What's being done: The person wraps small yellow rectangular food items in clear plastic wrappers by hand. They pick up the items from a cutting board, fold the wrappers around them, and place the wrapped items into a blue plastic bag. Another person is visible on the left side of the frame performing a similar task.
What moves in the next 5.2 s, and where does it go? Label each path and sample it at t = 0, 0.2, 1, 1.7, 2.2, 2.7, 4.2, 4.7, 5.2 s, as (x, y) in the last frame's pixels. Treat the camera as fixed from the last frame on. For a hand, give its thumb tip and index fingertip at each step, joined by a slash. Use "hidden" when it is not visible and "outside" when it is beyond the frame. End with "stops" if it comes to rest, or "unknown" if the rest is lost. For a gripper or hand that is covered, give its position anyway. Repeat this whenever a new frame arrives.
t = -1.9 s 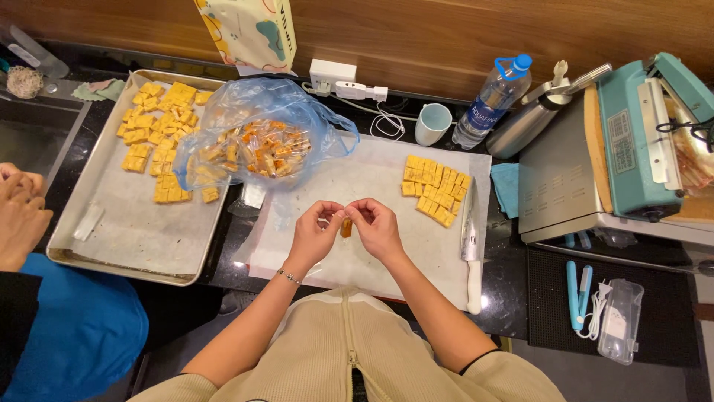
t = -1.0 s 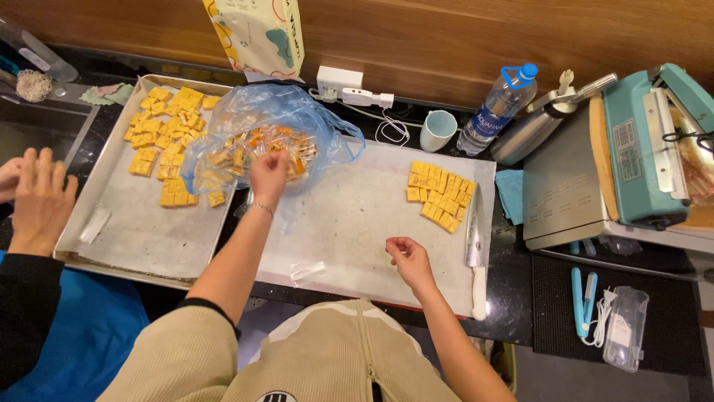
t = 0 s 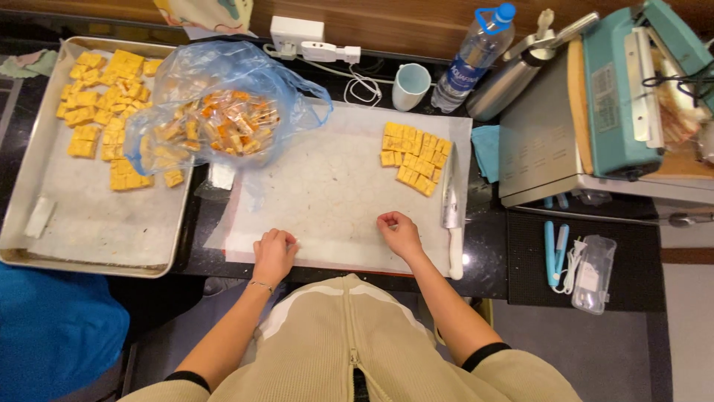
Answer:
yellow candy piece: (384, 159) (384, 159) (373, 172) (371, 182) (369, 189) (355, 199) (323, 213) (320, 215) (304, 201)
yellow candy piece: (390, 159) (390, 159) (379, 170) (372, 176) stops
clear plastic wrapper: hidden hidden hidden hidden hidden (301, 242) (313, 216) (321, 217) (309, 196)
left hand: (296, 248)/(292, 244) (297, 250)/(295, 242) (296, 248)/(301, 245) (293, 248)/(298, 244) (294, 247)/(298, 245) (295, 236)/(296, 236) (316, 209)/(318, 210) (322, 211)/(325, 207) (301, 197)/(301, 192)
right hand: (379, 222)/(380, 219) (407, 203)/(410, 201) (374, 183)/(376, 165) (367, 188)/(377, 173) (355, 195)/(382, 181) (356, 207)/(363, 197) (326, 219)/(329, 214) (321, 227)/(318, 223) (357, 184)/(355, 198)

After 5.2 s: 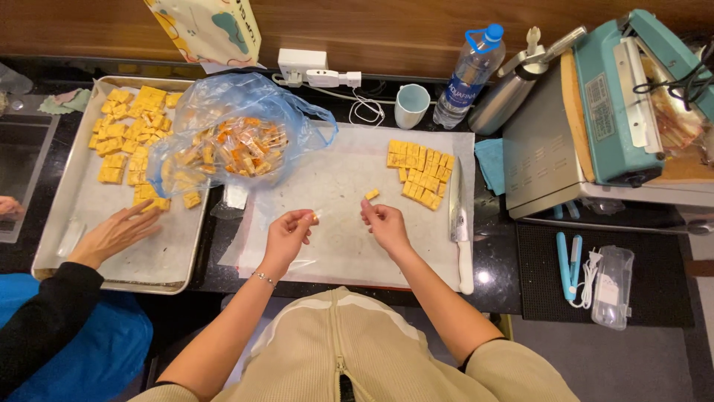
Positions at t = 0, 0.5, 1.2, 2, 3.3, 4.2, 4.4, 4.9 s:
yellow candy piece: (312, 220) (275, 216) hidden hidden hidden hidden hidden hidden
yellow candy piece: (373, 194) (373, 194) (368, 197) (352, 228) (353, 235) (334, 235) (333, 232) (335, 224)
clear plastic wrapper: (317, 216) (277, 215) hidden hidden hidden hidden hidden hidden
clear plastic wrapper: hidden (303, 262) (303, 262) (312, 253) (312, 259) (307, 248) (307, 245) (303, 233)
left hand: (309, 216)/(310, 211) (286, 211)/(283, 211) (313, 268)/(317, 265) (309, 252)/(311, 248) (314, 247)/(314, 246) (321, 232)/(322, 229) (326, 236)/(326, 232) (319, 225)/(321, 223)
right hand: (363, 202)/(362, 216) (369, 213)/(372, 219) (374, 208)/(369, 195) (353, 233)/(356, 225) (353, 240)/(357, 231) (336, 241)/(341, 230) (337, 238)/(341, 227) (338, 230)/(342, 222)

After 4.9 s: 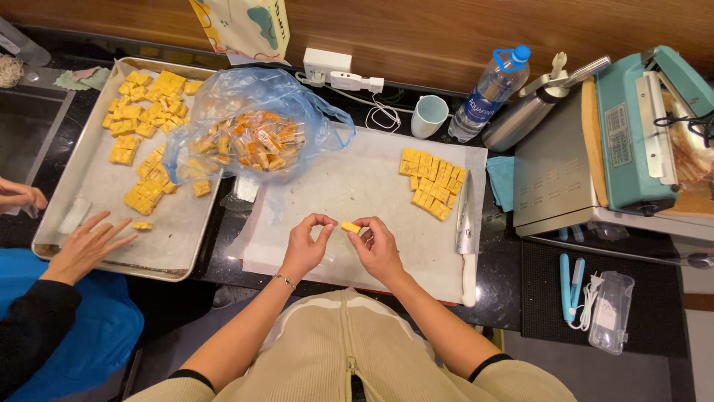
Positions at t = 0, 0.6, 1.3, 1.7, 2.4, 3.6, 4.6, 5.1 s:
yellow candy piece: (414, 183) (414, 183) (414, 183) (414, 183) (414, 183) (379, 222) (351, 229) (353, 229)
clear plastic wrapper: (330, 234) (336, 235) (342, 234) (347, 227) hidden hidden hidden hidden
clear plastic wrapper: hidden hidden hidden hidden (324, 261) (329, 264) (332, 231) (339, 231)
left hand: (332, 226)/(334, 225) (341, 230)/(343, 230) (349, 231)/(352, 228) (332, 224)/(335, 221) (315, 263)/(317, 260) (325, 266)/(328, 261) (337, 228)/(336, 228) (342, 225)/(344, 226)
right hand: (350, 233)/(355, 225) (351, 240)/(353, 225) (346, 243)/(341, 239) (363, 218)/(356, 226) (402, 207)/(408, 199) (378, 232)/(383, 222) (351, 237)/(354, 226) (356, 237)/(353, 224)

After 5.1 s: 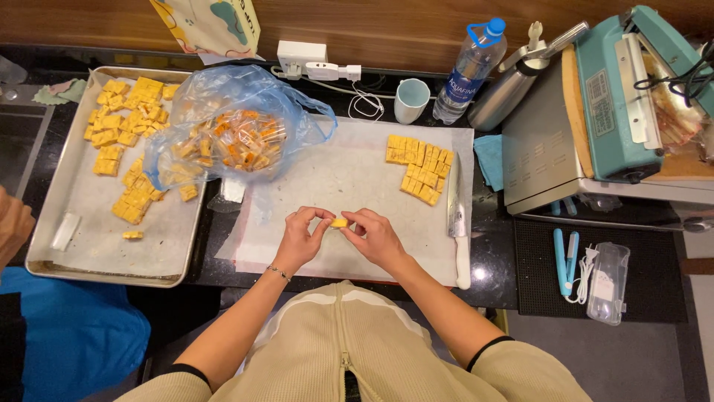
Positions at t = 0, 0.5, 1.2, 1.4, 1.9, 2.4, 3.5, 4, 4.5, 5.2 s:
yellow candy piece: (340, 222) (336, 224) (303, 207) (246, 154) hidden hidden hidden hidden hidden hidden
clear plastic wrapper: (328, 226) (334, 225) (306, 208) (246, 151) hidden hidden hidden hidden hidden hidden
stack of clear wrappers: hidden hidden hidden hidden (229, 191) (229, 189) (224, 210) (292, 243) (303, 243) (308, 246)
left hand: (331, 219)/(333, 221) (333, 219)/(337, 218) (307, 197)/(311, 197) (271, 149)/(245, 144) (290, 233)/(287, 231) (240, 198)/(219, 194) (223, 216)/(218, 217) (288, 245)/(284, 238) (304, 251)/(303, 244) (305, 251)/(304, 245)
right hand: (346, 230)/(342, 217) (338, 231)/(339, 224) (363, 208)/(359, 212) (375, 204)/(372, 213) (378, 223)/(375, 222) (355, 225)/(356, 218) (355, 233)/(354, 228) (351, 232)/(350, 227) (387, 233)/(385, 229) (431, 204)/(443, 199)

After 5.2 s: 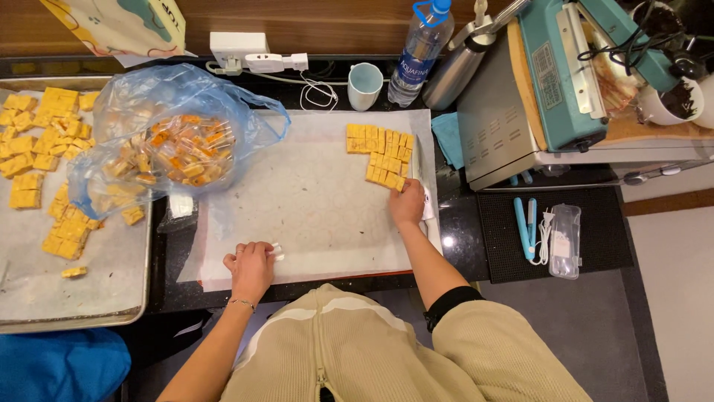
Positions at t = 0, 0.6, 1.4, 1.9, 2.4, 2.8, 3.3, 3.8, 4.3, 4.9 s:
yellow candy piece: (400, 184) (401, 188) (383, 218) (372, 221) (308, 230) (312, 239) (312, 231) (301, 228) (300, 232) hidden
yellow candy piece: (395, 182) (395, 185) (384, 197) stops
yellow candy piece: (390, 180) (387, 182) (364, 205) stops
stack of clear wrappers: (274, 252) (268, 254) (263, 257) (268, 255) (235, 273) stops
clear plastic wrapper: hidden hidden hidden hidden (291, 237) (293, 237) (300, 235) (302, 229) (305, 229) hidden
left hand: (272, 258)/(270, 252) (270, 257)/(277, 253) (268, 260)/(275, 252) (271, 257)/(274, 253) (295, 239)/(295, 237) (294, 237)/(296, 237) (301, 233)/(303, 233) (307, 224)/(309, 221) (308, 235)/(307, 226) (230, 194)/(220, 191)
right hand: (395, 190)/(406, 183) (389, 196)/(404, 178) (372, 217)/(387, 216) (369, 231)/(372, 218) (308, 236)/(309, 222) (315, 242)/(312, 233) (310, 237)/(323, 226) (307, 247)/(310, 228) (312, 226)/(311, 225) (358, 202)/(360, 201)

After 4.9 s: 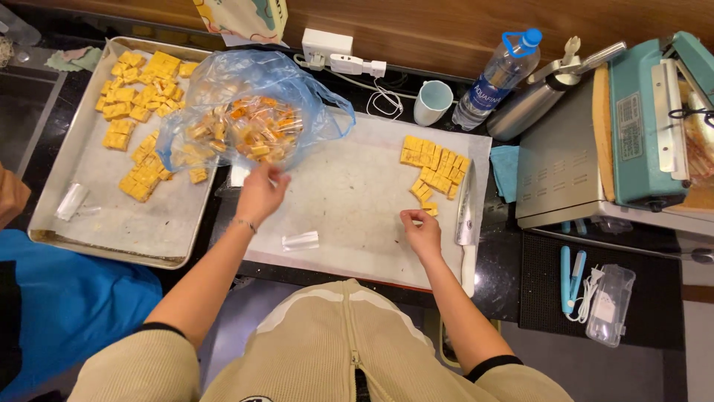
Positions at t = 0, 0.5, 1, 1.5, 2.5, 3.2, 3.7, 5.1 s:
yellow candy piece: (432, 212) (431, 213) (416, 221) (388, 233) (340, 228) (340, 209) (344, 199) hidden
yellow candy piece: (428, 205) (428, 205) (428, 205) (428, 205) (428, 205) (428, 205) (428, 205) (396, 209)
clear plastic wrapper: hidden hidden hidden (316, 240) (326, 222) (342, 209) (352, 198) hidden
left hand: (288, 178)/(280, 173) (312, 247)/(310, 244) (313, 246)/(314, 245) (313, 246)/(314, 244) (331, 218)/(331, 219) (348, 204)/(351, 202) (347, 201)/(350, 198) (315, 244)/(314, 236)
right hand: (402, 213)/(404, 213) (422, 220)/(438, 206) (408, 232)/(417, 217) (386, 240)/(394, 233) (349, 233)/(346, 223) (346, 220)/(348, 212) (359, 194)/(356, 195) (396, 219)/(399, 209)

